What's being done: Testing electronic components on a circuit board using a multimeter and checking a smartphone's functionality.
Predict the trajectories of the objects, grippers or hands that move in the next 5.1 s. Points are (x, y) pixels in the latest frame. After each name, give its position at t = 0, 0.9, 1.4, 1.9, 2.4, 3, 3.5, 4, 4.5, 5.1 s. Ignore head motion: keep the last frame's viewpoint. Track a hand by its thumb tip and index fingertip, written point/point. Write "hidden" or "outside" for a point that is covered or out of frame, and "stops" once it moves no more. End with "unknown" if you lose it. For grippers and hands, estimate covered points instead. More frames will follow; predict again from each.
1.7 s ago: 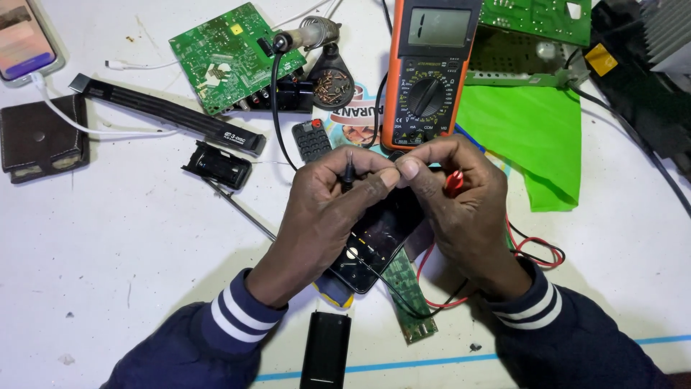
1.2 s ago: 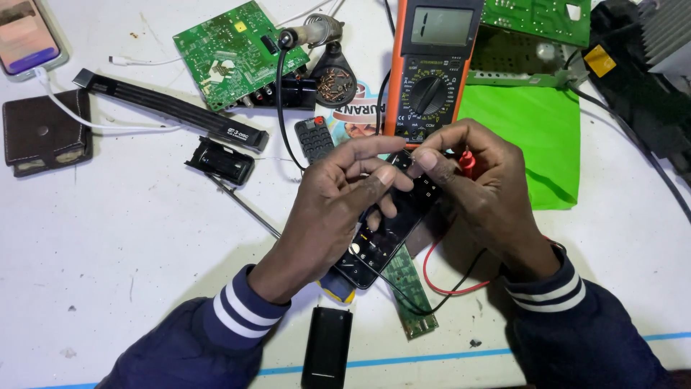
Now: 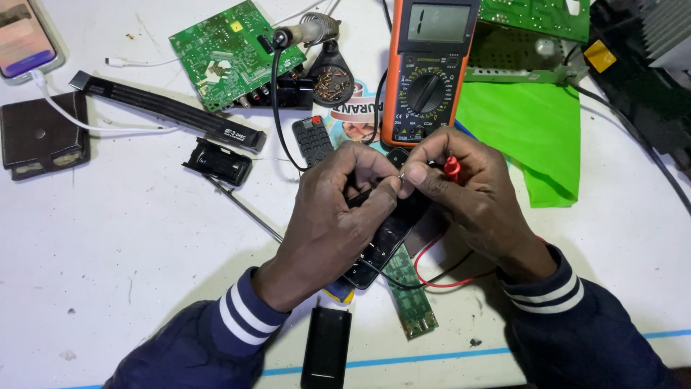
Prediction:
black smartphone: (391, 227) (391, 227) (391, 227) (391, 227) (391, 227) (391, 227) (391, 227) (391, 227) (388, 215) (409, 152)
red multimeter probe: (452, 170) (397, 171) (394, 169) (394, 169) (397, 168) (394, 169) (393, 169) (462, 147) (450, 159) (551, 96)
tiny LED component: (402, 176) (381, 165) (382, 166) (382, 166) (381, 164) (382, 163) (381, 162) (374, 159) (371, 156) (369, 149)
left hand: (393, 183)/(394, 188) (370, 160)/(368, 164) (372, 163)/(371, 165) (371, 162)/(370, 167) (371, 160)/(370, 165) (371, 162)/(369, 164) (371, 162)/(370, 165) (365, 160)/(365, 165) (364, 158)/(363, 161) (359, 159)/(364, 162)
right hand: (410, 170)/(413, 178) (406, 172)/(395, 180) (405, 171)/(397, 182) (403, 171)/(396, 182) (407, 170)/(394, 181) (403, 171)/(396, 183) (402, 172)/(395, 183) (433, 146)/(466, 163) (424, 171)/(438, 156) (471, 96)/(512, 97)

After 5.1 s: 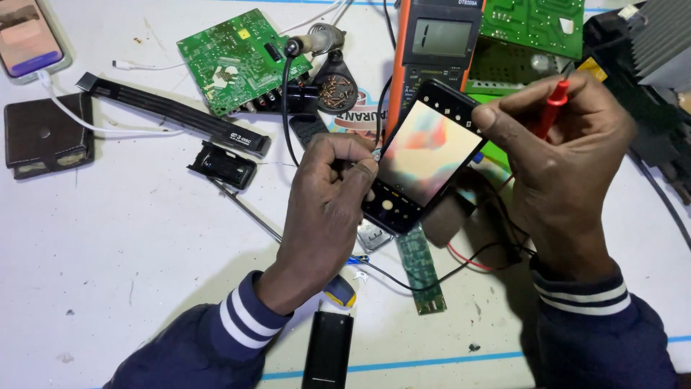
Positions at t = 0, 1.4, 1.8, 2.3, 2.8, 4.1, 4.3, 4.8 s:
black smartphone: (423, 157) (444, 105) (440, 104) (434, 111) (427, 105) (429, 112) (430, 119) (431, 122)
red multimeter probe: (552, 108) (506, 99) (491, 97) (489, 100) (470, 116) (457, 185) (463, 182) (513, 142)
tiny LED component: (377, 155) (375, 155) (381, 166) stops
long narrow green circuit board: (419, 263) (431, 232) (427, 247) (429, 264) stops
left hand: (367, 164)/(372, 167) (365, 159)/(371, 163) (375, 169)/(386, 174) stops
right hand: (475, 106)/(515, 108) (468, 98)/(482, 74) (468, 89)/(472, 74) (463, 89)/(482, 72) (449, 112)/(462, 71) (424, 190)/(462, 93) (427, 182)/(463, 99) (485, 125)/(484, 115)

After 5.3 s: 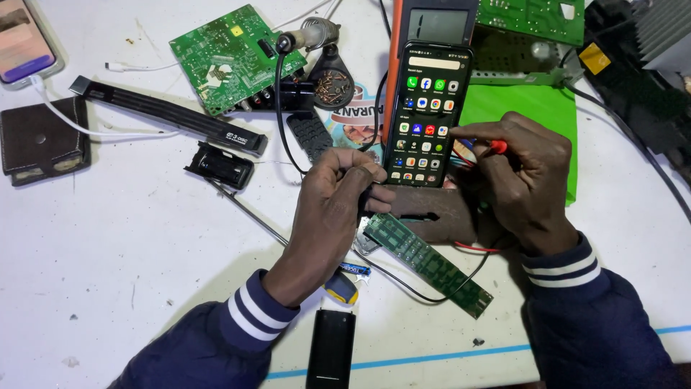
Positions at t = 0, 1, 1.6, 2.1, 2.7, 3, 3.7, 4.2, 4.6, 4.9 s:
black smartphone: (430, 116) (428, 115) (427, 116) (424, 119) (412, 113) (415, 111) (402, 126) (387, 147) (376, 153) (388, 145)
red multimeter probe: (494, 146) (503, 133) (499, 134) (491, 137) (456, 155) (449, 151) (442, 174) (434, 196) (429, 213) (432, 209)
black multimeter probe: hidden (365, 206) (366, 207) (362, 206) (364, 205) (364, 203) (343, 182) (344, 187) (340, 193) (343, 186)
tiny LED component: hidden hidden (383, 163) (381, 160) (379, 157) (381, 156) (349, 132) hidden hidden hidden
left hand: (367, 164)/(375, 166) (369, 166)/(376, 169) (377, 170)/(385, 171) (375, 166)/(382, 171) (374, 163)/(375, 169) (375, 164)/(379, 167) (347, 138)/(347, 146) (336, 159)/(356, 147) (330, 134)/(353, 128) (344, 148)/(355, 148)
right hand: (484, 144)/(458, 129) (482, 121)/(476, 81) (477, 125)/(464, 134) (469, 133)/(456, 137) (412, 173)/(444, 114) (392, 192)/(454, 109) (402, 206)/(435, 121) (402, 231)/(417, 135) (392, 229)/(404, 136) (393, 222)/(408, 131)

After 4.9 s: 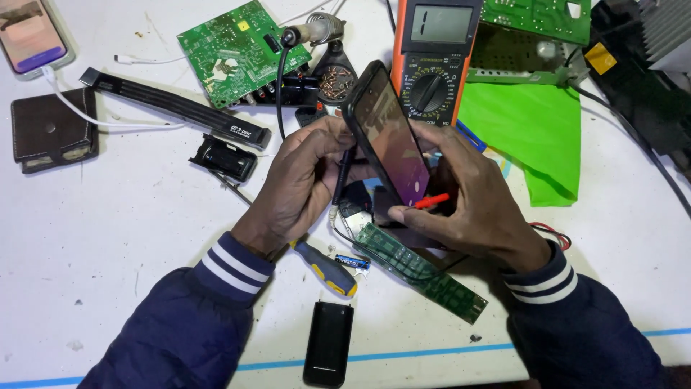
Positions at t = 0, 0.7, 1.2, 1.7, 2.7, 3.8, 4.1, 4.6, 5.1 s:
black smartphone: (389, 137) (397, 141) (395, 149) (426, 190) (457, 185) (464, 174) (464, 170) (463, 173) (457, 173)
red multimeter probe: (431, 201) (451, 185) (464, 210) (486, 223) (468, 264) (472, 253) (469, 250) (465, 254) (464, 256)
black multimeter probe: (343, 177) (352, 187) (347, 201) (374, 204) (435, 211) hidden hidden hidden hidden
left hand: (346, 139)/(356, 139) (364, 146)/(367, 154) (355, 164)/(383, 155) (390, 201)/(409, 194) (413, 205)/(403, 203) (431, 201)/(431, 205) (434, 201)/(429, 201) (420, 205)/(433, 198) (418, 204)/(428, 195)
right hand: (392, 214)/(409, 124) (418, 205)/(399, 124) (417, 198)/(450, 173) (469, 219)/(481, 200) (466, 257)/(455, 204) (444, 255)/(459, 200) (439, 257)/(457, 196) (445, 261)/(461, 199) (447, 263)/(457, 206)

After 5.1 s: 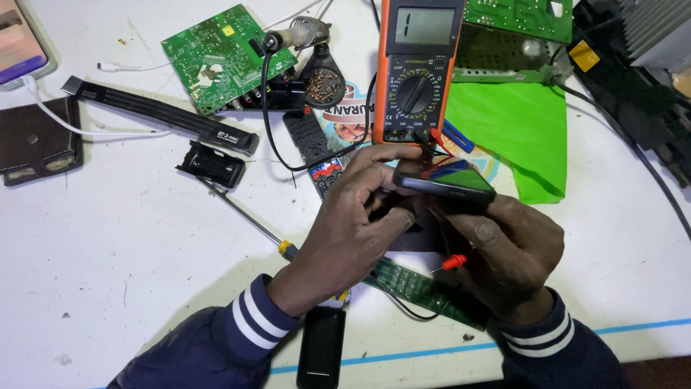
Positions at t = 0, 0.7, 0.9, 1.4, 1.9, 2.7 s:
black smartphone: (445, 180) (450, 189) (451, 192) (458, 186) (453, 185) (465, 182)
red multimeter probe: (453, 263) (453, 271) (452, 274) (463, 267) (463, 268) (469, 258)
left hand: (406, 212)/(416, 203) (408, 217)/(413, 212) (411, 221)/(417, 216) (412, 222)/(427, 209) (424, 211)/(420, 208) (426, 203)/(427, 204)
right hand: (437, 271)/(446, 212) (438, 236)/(439, 222) (434, 231)/(439, 225) (438, 221)/(445, 221) (442, 235)/(440, 217) (446, 209)/(457, 211)

